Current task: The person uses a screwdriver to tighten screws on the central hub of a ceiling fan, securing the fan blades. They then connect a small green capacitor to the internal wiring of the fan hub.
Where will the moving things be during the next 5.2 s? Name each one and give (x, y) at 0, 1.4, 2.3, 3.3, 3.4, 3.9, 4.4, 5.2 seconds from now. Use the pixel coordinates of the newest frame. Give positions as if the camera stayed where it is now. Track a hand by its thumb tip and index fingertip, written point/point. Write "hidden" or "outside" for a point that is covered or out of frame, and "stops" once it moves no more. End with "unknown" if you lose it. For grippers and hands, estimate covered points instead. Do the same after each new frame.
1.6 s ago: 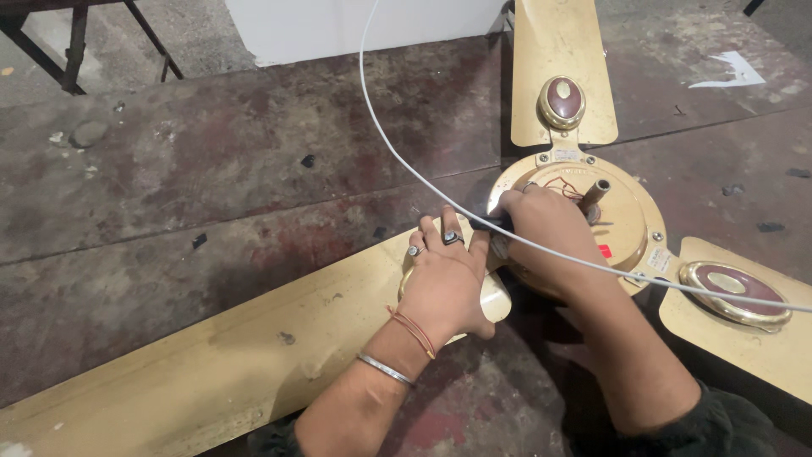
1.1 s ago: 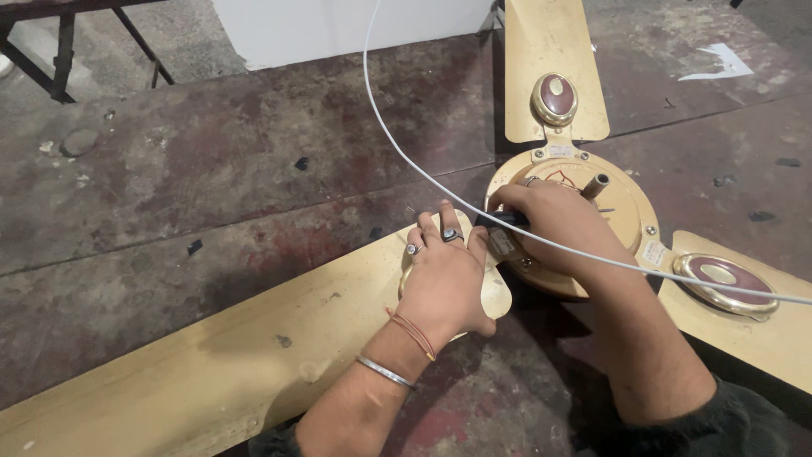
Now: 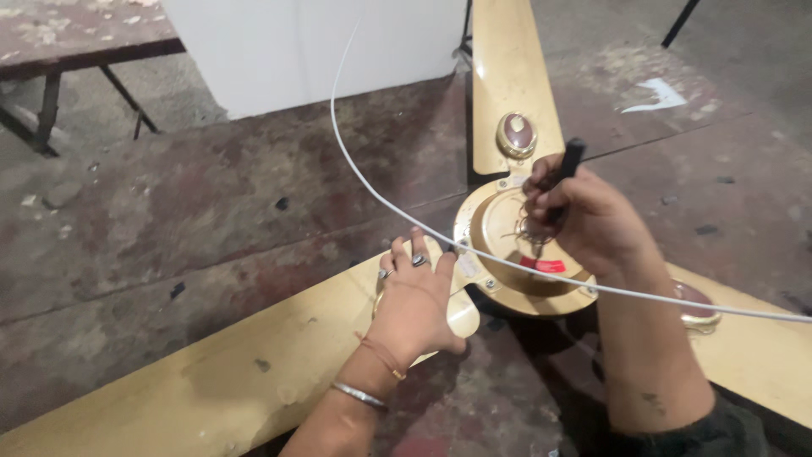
black-handled screwdriver: (561, 185) (562, 242) (364, 244) (418, 240) (427, 234) (413, 251) (398, 250) (323, 250)
gold three-blade ceiling fan: (528, 246) (514, 282) (465, 305) (462, 320) stops
left hand: (458, 349)/(443, 258) (410, 378)/(436, 266) (343, 379)/(372, 302) (391, 311)/(365, 291) (389, 312)/(367, 293) (388, 312)/(366, 295) stops
right hand: (551, 198)/(540, 182) (540, 250)/(570, 256) (347, 245)/(358, 251) (401, 259)/(410, 230) (412, 249)/(424, 222) (402, 264)/(409, 234) (390, 269)/(405, 188) (327, 263)/(301, 225)

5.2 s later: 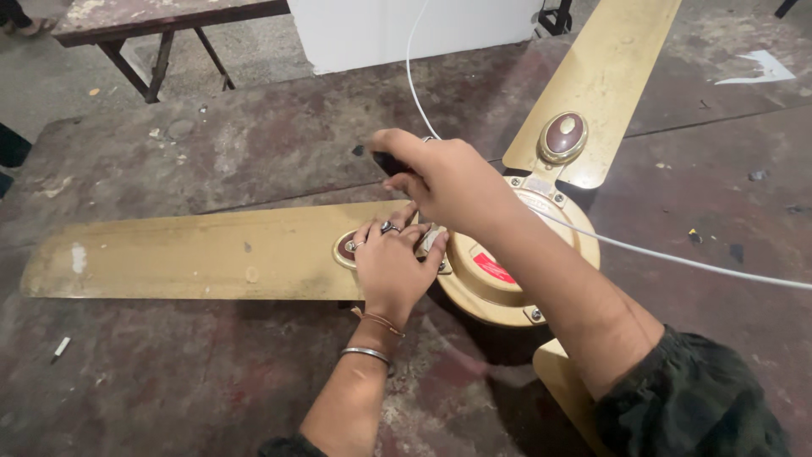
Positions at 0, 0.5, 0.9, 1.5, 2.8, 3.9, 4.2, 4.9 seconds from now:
black-handled screwdriver: (393, 166) (436, 155) (464, 154) (452, 160) (437, 159) (438, 165) (438, 149) (454, 156)
left hand: (443, 237)/(425, 229) (443, 241)/(426, 232) (440, 238)/(425, 228) (445, 230)/(430, 197) (446, 236)/(417, 193) stops
right hand: (396, 179)/(377, 141) (410, 153)/(419, 113) (470, 126)/(459, 97) (424, 156)/(447, 123) (407, 162)/(419, 120) (437, 146)/(423, 110) (424, 154)/(424, 123) (458, 131)/(441, 95)

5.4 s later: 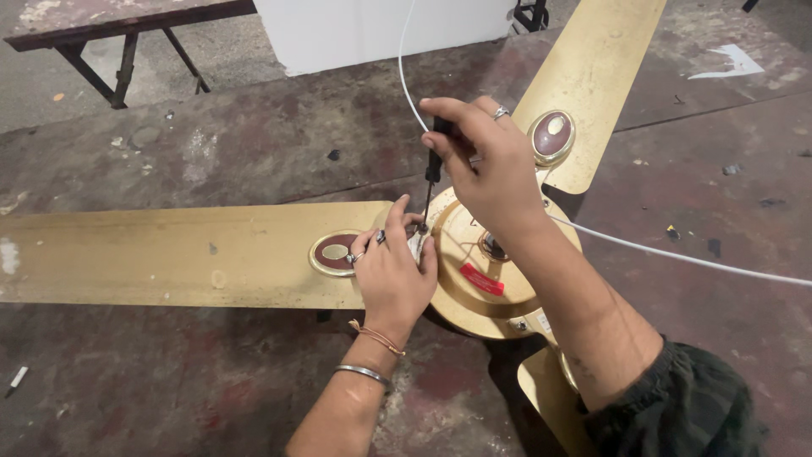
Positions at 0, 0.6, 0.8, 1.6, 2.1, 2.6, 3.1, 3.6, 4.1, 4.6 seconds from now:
right hand: (428, 138)/(429, 104) (431, 143)/(421, 111) (419, 148)/(424, 117) (423, 143)/(412, 108) (408, 163)/(411, 125) (418, 151)/(413, 137) (427, 142)/(417, 114) (435, 137)/(440, 103) (413, 161)/(429, 124) (420, 154)/(406, 122)

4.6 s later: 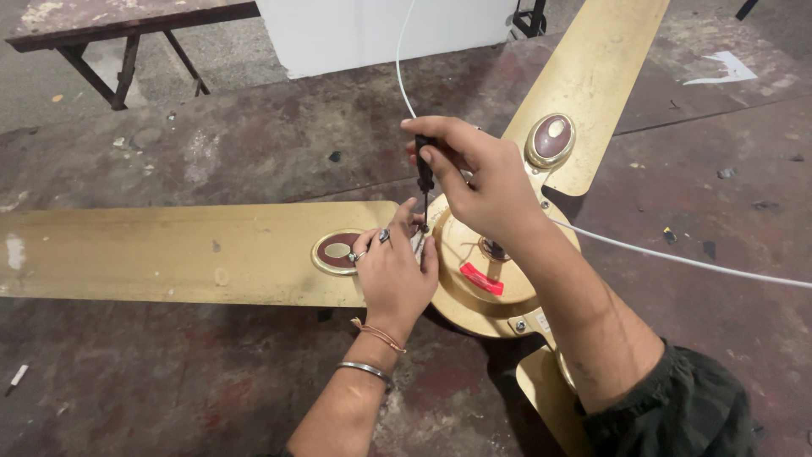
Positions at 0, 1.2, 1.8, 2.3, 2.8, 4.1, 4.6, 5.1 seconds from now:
black-handled screwdriver: (425, 171) (425, 175) (439, 168) (447, 172) (470, 168) (441, 170) stops
left hand: (430, 240)/(410, 200) (417, 247)/(399, 195) (443, 289)/(405, 275) (458, 294)/(452, 281) (458, 275)/(438, 255) (447, 273)/(426, 240) (447, 271)/(428, 238) unknown
right hand: (423, 155)/(409, 123) (418, 162)/(407, 134) (412, 154)/(442, 134) (424, 156)/(459, 148) (462, 141)/(479, 135) (422, 163)/(434, 133) (434, 157)/(437, 111) (446, 156)/(434, 125)

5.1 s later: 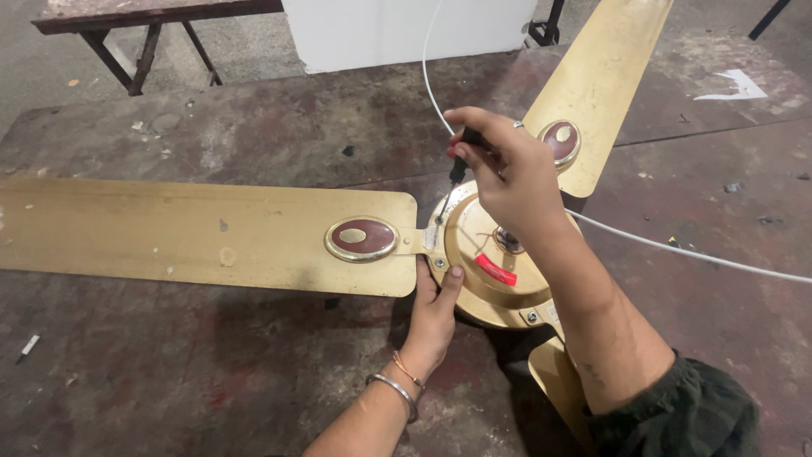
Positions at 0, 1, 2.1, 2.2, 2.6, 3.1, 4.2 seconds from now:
right hand: (462, 150)/(453, 119) (454, 144)/(470, 118) (427, 147)/(458, 135) (430, 145)/(468, 140) (466, 128)/(495, 125) (461, 154)/(446, 123) (431, 140)/(470, 134)

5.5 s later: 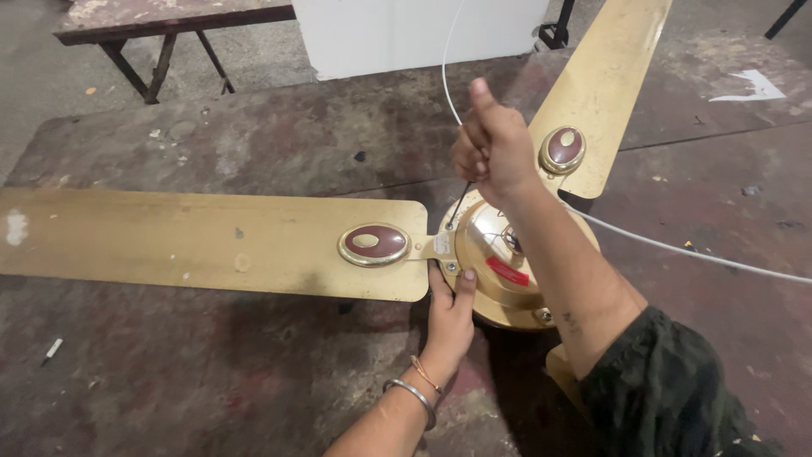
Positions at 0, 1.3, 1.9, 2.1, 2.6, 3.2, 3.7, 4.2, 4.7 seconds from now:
black-handled screwdriver: (467, 185) (486, 191) (495, 200) (489, 199) (485, 198) (469, 171) (466, 181) (444, 178) (473, 161)
left hand: (469, 272)/(442, 245) (484, 276)/(453, 259) (517, 321)/(444, 291) (517, 335)/(477, 280) (465, 299)/(456, 245) (472, 313)/(462, 243) (457, 292)/(457, 237) (461, 315)/(456, 243) (465, 314)/(457, 245)
right hand: (488, 81)/(500, 144) (518, 101)/(520, 153) (538, 115)/(538, 165) (526, 116)/(526, 167) (524, 110)/(514, 167) (471, 124)/(457, 128) (478, 175)/(451, 142) (442, 175)/(432, 148) (469, 142)/(483, 110)

